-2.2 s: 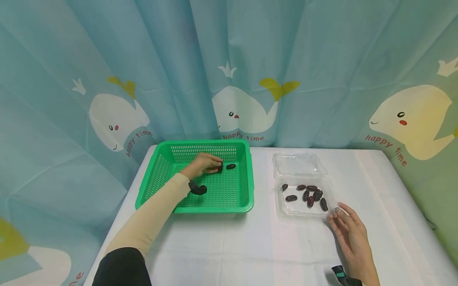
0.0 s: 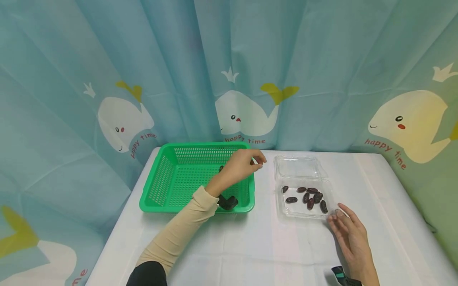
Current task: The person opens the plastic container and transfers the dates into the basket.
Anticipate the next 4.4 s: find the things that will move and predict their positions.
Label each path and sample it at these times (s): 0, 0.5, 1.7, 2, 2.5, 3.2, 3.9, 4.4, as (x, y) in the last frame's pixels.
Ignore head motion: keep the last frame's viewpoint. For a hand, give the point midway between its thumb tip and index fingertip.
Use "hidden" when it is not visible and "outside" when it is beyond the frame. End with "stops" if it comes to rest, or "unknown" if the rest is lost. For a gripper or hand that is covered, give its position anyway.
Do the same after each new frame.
left hand: (264, 165) (282, 176) (309, 192) (311, 196) (313, 199) (309, 197) (311, 198) (311, 193)

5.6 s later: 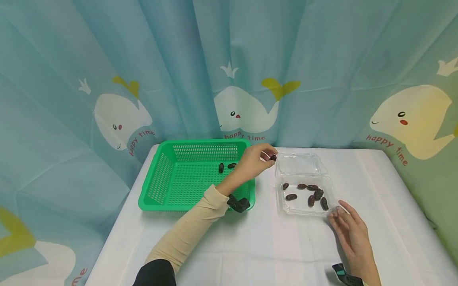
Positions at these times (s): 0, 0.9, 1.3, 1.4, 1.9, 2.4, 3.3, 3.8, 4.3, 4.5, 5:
dark brown date: (273, 157) (230, 153) (219, 158) (217, 159) (210, 166) stops
left hand: (276, 159) (231, 149) (220, 155) (217, 157) (211, 163) (209, 166) (208, 159) (219, 152) (237, 157) (246, 159) (265, 165)

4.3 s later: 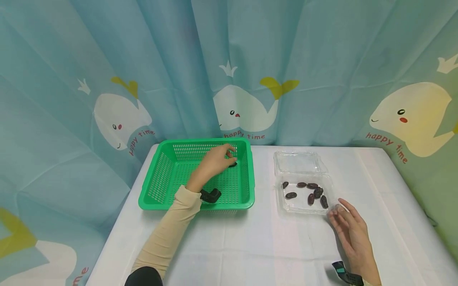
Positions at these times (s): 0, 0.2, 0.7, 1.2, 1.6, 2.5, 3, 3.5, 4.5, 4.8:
dark brown date: (291, 195) (291, 195) (291, 195) (291, 195) (291, 195) (291, 195) (295, 196) (299, 193) (292, 180) (283, 174)
left hand: (237, 156) (245, 158) (265, 164) (286, 174) (295, 190) (295, 194) (295, 195) (298, 192) (293, 182) (283, 178)

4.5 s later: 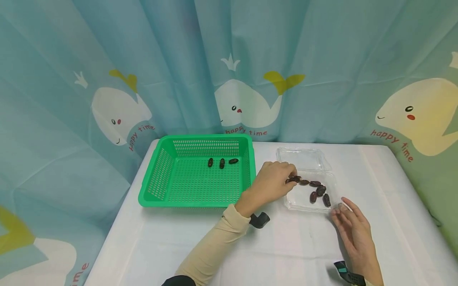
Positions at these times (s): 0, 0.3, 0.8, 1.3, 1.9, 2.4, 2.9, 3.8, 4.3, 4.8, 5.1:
dark brown date: (295, 179) (286, 174) (263, 164) (240, 160) (213, 156) (203, 157) (202, 158) (203, 161) stops
left hand: (295, 181) (286, 176) (265, 166) (241, 162) (214, 159) (203, 156) (202, 158) (203, 164) (198, 156) (213, 149) (232, 150)

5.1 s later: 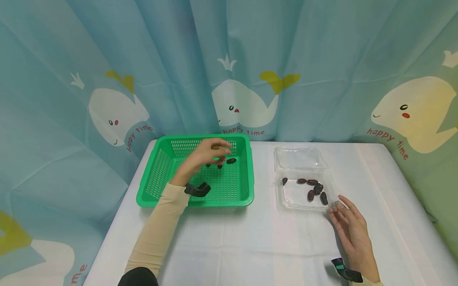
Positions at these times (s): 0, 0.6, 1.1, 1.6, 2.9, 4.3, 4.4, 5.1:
reddish brown date: (311, 195) (311, 195) (311, 195) (311, 195) hidden (316, 174) (312, 170) (286, 160)
left hand: (230, 149) (274, 162) (304, 178) (314, 186) (313, 197) (319, 174) (315, 170) (286, 158)

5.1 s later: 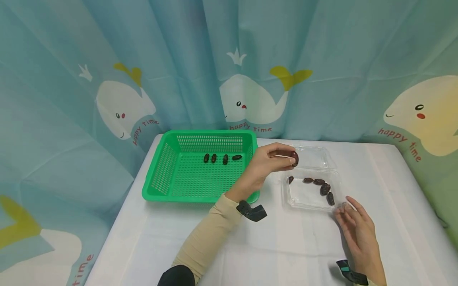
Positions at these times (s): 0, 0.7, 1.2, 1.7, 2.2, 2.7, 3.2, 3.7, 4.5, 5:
reddish brown date: (294, 159) (250, 152) (223, 151) (206, 153) (200, 157) stops
left hand: (295, 157) (250, 148) (221, 149) (205, 151) (200, 154) (199, 156) (195, 146) (203, 145) (245, 154) (274, 164)

